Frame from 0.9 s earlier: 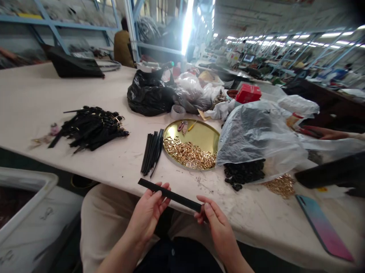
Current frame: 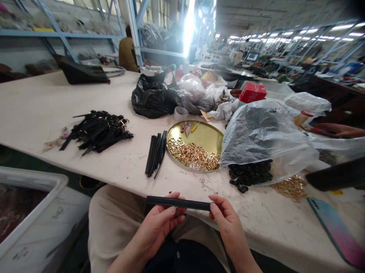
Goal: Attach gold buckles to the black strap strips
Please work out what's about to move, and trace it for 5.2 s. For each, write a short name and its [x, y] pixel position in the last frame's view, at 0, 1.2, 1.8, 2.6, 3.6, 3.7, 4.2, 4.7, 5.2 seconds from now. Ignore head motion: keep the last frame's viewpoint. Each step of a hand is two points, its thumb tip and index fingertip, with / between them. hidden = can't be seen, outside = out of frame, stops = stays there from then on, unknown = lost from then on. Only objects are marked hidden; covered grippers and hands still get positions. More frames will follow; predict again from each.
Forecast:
black strap strip: [179, 203] [179, 227] [181, 227] [187, 225] [181, 202] [180, 203] [178, 217] [178, 219] [175, 194]
left hand: [177, 208]/[177, 195] [186, 224]/[191, 230] [186, 227]/[195, 233] [187, 226]/[190, 228] [184, 201]/[183, 207] [182, 204]/[182, 209] [178, 216]/[179, 223] [179, 218]/[185, 211] [176, 197]/[177, 201]
right hand: [212, 203]/[210, 199] [200, 201]/[196, 200] [203, 203]/[199, 204] [200, 209]/[198, 206] [200, 195]/[192, 193] [200, 196]/[192, 192] [192, 206]/[185, 203] [191, 200]/[192, 210] [198, 180]/[196, 183]

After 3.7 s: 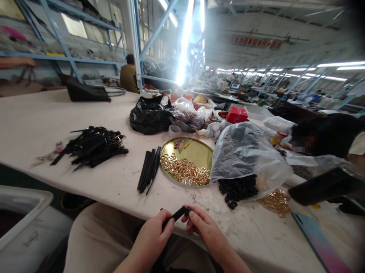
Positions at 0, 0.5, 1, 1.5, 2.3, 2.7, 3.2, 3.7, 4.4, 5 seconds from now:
black strap strip: [171, 220] [169, 235] [168, 238] [166, 211] [161, 207] [159, 214] [155, 211] [157, 228] [158, 231] [169, 228]
gold buckle: hidden hidden hidden hidden [168, 206] [167, 209] [169, 207] [169, 218] [161, 226] [165, 228]
left hand: [173, 221]/[173, 227] [169, 234]/[169, 242] [170, 237]/[176, 229] [168, 213]/[169, 219] [170, 205]/[167, 211] [165, 210]/[166, 217] [157, 210]/[161, 218] [158, 229]/[159, 240] [164, 229]/[161, 235] [166, 234]/[164, 240]
right hand: [190, 212]/[183, 209] [183, 223]/[177, 221] [182, 217]/[183, 228] [189, 195]/[188, 199] [169, 206]/[172, 204] [170, 209]/[169, 208] [171, 208]/[172, 205] [172, 216]/[171, 213] [164, 228]/[163, 224] [170, 228]/[171, 232]

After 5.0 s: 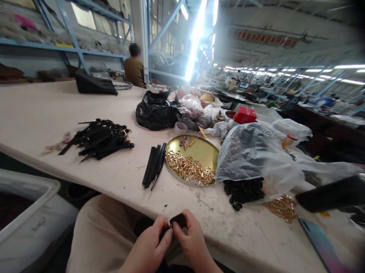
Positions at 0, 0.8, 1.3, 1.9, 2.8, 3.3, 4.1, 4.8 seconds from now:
black strap strip: [174, 224] [171, 223] [170, 223] [169, 212] [169, 221] [171, 226] [167, 235] [165, 246]
gold buckle: [170, 224] hidden hidden hidden hidden [174, 221] [183, 225] [184, 235]
small black keeper loop: hidden hidden [224, 186] [180, 203] [179, 214] hidden hidden hidden
right hand: [174, 224]/[175, 228] [214, 201]/[212, 201] [225, 191]/[222, 188] [184, 204]/[183, 199] [179, 214]/[179, 216] [179, 224]/[175, 220] [175, 225]/[183, 228] [172, 241]/[178, 237]

